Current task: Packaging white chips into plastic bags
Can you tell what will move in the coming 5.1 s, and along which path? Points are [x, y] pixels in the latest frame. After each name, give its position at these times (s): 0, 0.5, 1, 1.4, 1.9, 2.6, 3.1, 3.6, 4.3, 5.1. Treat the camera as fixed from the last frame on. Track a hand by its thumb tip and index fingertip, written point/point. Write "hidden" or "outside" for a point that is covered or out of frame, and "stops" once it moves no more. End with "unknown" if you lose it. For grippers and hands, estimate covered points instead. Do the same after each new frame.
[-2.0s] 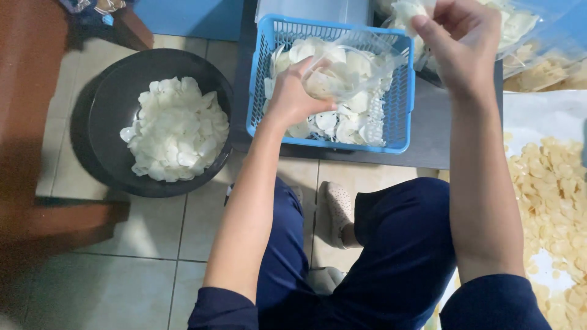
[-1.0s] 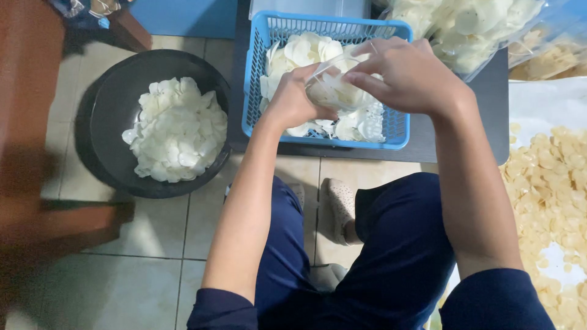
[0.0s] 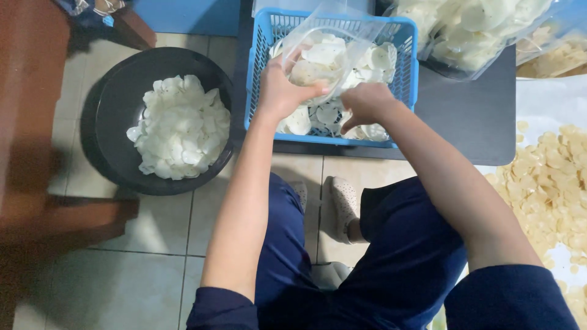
clear zip bag of white chips: [323, 57] [326, 57] [347, 76] [346, 83] [327, 53] [321, 46] [322, 43] [327, 48] [344, 79] [344, 86]
left hand: [322, 94]/[309, 51] [323, 97]/[312, 52] [338, 114]/[330, 72] [339, 118]/[331, 75] [324, 93]/[311, 48] [322, 81]/[301, 37] [322, 81]/[302, 40] [329, 87]/[311, 42] [342, 111]/[331, 71] [342, 123]/[345, 75]
right hand: [343, 136]/[354, 111] [362, 119]/[356, 113] [385, 38]/[386, 26] [365, 68]/[357, 49] [394, 25]/[391, 33] [334, 121]/[328, 97] [340, 122]/[341, 111] [410, 3]/[424, 7] [349, 47]/[347, 39] [357, 68]/[363, 67]

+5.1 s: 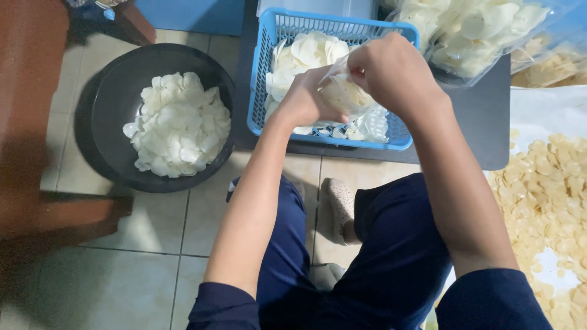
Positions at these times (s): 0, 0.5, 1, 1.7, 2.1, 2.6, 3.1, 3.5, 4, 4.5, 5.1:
clear zip bag of white chips: [345, 90] [333, 68] [335, 53] [332, 46] [333, 41] [353, 54] [357, 58] [353, 51] [357, 63] [357, 64] [355, 89]
left hand: [341, 126]/[346, 79] [320, 44]/[316, 27] [311, 55]/[313, 35] [293, 33]/[296, 25] [346, 75]/[335, 35] [360, 97]/[346, 52] [366, 86]/[358, 53] [372, 94]/[357, 38] [376, 98]/[360, 48] [380, 102]/[359, 55] [374, 102]/[363, 35]
right hand: [359, 73]/[365, 72] [440, 7]/outside [406, 29]/outside [375, 34]/[378, 35] [377, 37]/[374, 35] [377, 83]/[362, 31] [369, 74]/[362, 36] [378, 91]/[383, 1] [369, 90]/[364, 34] [364, 91]/[357, 45] [382, 89]/[363, 17]

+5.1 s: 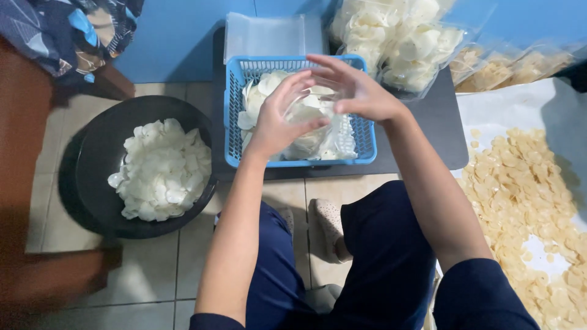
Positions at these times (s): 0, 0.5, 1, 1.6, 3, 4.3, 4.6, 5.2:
clear zip bag of white chips: [312, 117] [312, 125] [313, 125] [314, 127] [313, 132] stops
left hand: [329, 127]/[311, 72] [296, 103]/[301, 77] [296, 104]/[304, 79] [296, 107]/[307, 84] [311, 106]/[320, 88] [310, 105]/[317, 88] [309, 104]/[318, 89] [301, 104]/[314, 85]
right hand: [332, 116]/[308, 58] [348, 130]/[352, 128] [340, 108]/[345, 106] [350, 94]/[347, 93] [332, 118]/[335, 117] [335, 104]/[339, 111] [333, 105]/[335, 112] [321, 109]/[309, 110]

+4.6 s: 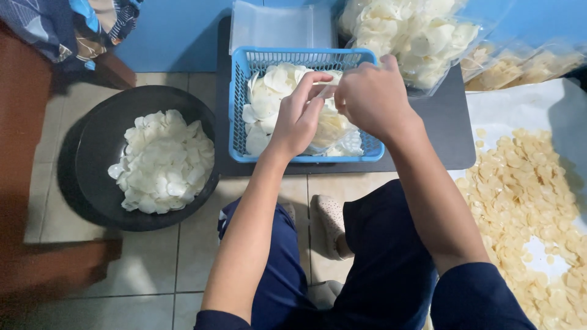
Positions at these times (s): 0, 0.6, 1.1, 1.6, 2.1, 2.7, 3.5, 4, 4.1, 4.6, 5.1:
white chip: hidden hidden hidden hidden hidden hidden [363, 49] [322, 85] [317, 87] hidden hidden
left hand: [324, 96]/[333, 81] [315, 97]/[328, 77] [303, 81]/[317, 78] [311, 97]/[318, 79] [311, 96]/[321, 81] [307, 92]/[319, 75] [306, 94]/[318, 79] [306, 92]/[317, 77] [307, 92]/[316, 78] [299, 89]/[313, 81] [303, 90]/[316, 77]
right hand: [345, 98]/[347, 105] [334, 102]/[321, 103] [356, 87]/[348, 83] [327, 121]/[331, 106] [336, 90]/[336, 80] [323, 109]/[323, 114] [365, 66]/[371, 52] [341, 91]/[335, 83] [335, 103]/[327, 93] [347, 93]/[342, 89] [334, 112]/[339, 109]

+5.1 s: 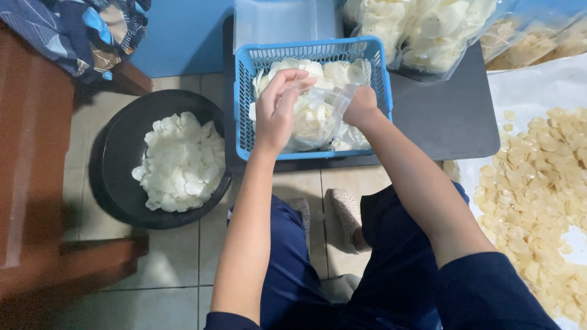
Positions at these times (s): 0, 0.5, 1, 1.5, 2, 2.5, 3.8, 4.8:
clear zip bag of white chips: [316, 117] [315, 116] [315, 116] [316, 117] [313, 118] [307, 119] [312, 104] [312, 103]
white chip: hidden [351, 58] [307, 90] [305, 77] hidden hidden hidden hidden
left hand: [295, 89]/[308, 74] [299, 91]/[308, 79] [296, 91]/[310, 76] [296, 92]/[309, 77] [307, 89]/[313, 79] [329, 144]/[320, 85] [319, 121]/[306, 79] [320, 119]/[303, 81]
right hand: [341, 106]/[347, 102] [355, 61]/[355, 55] [318, 89]/[316, 87] [319, 81]/[318, 77] [334, 123]/[337, 117] [319, 145]/[317, 118] [320, 112]/[311, 51] [326, 113]/[328, 75]

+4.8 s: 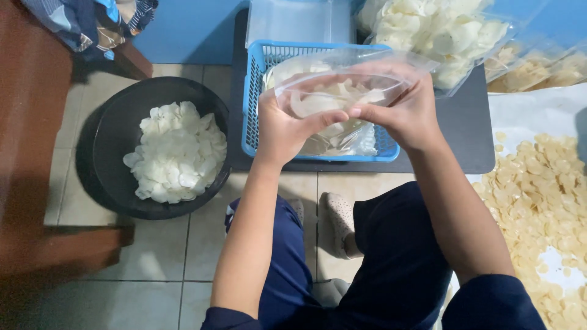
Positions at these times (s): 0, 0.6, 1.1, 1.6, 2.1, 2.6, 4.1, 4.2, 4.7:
clear zip bag of white chips: [339, 103] [297, 72] [318, 83] [322, 86] [326, 103] [327, 102] [333, 67] [345, 64] [339, 78]
left hand: [349, 119]/[336, 80] [312, 93]/[281, 53] [323, 112]/[302, 70] [324, 118]/[312, 75] [328, 127]/[317, 81] [330, 128]/[319, 82] [337, 121]/[306, 45] [316, 119]/[273, 36] [322, 128]/[283, 34]
right hand: [350, 114]/[356, 76] [343, 103]/[344, 93] [341, 128]/[343, 115] [357, 117]/[354, 115] [383, 43]/[397, 37] [349, 65]/[348, 54] [340, 123]/[336, 72] [350, 119]/[347, 69] [341, 122]/[339, 77]

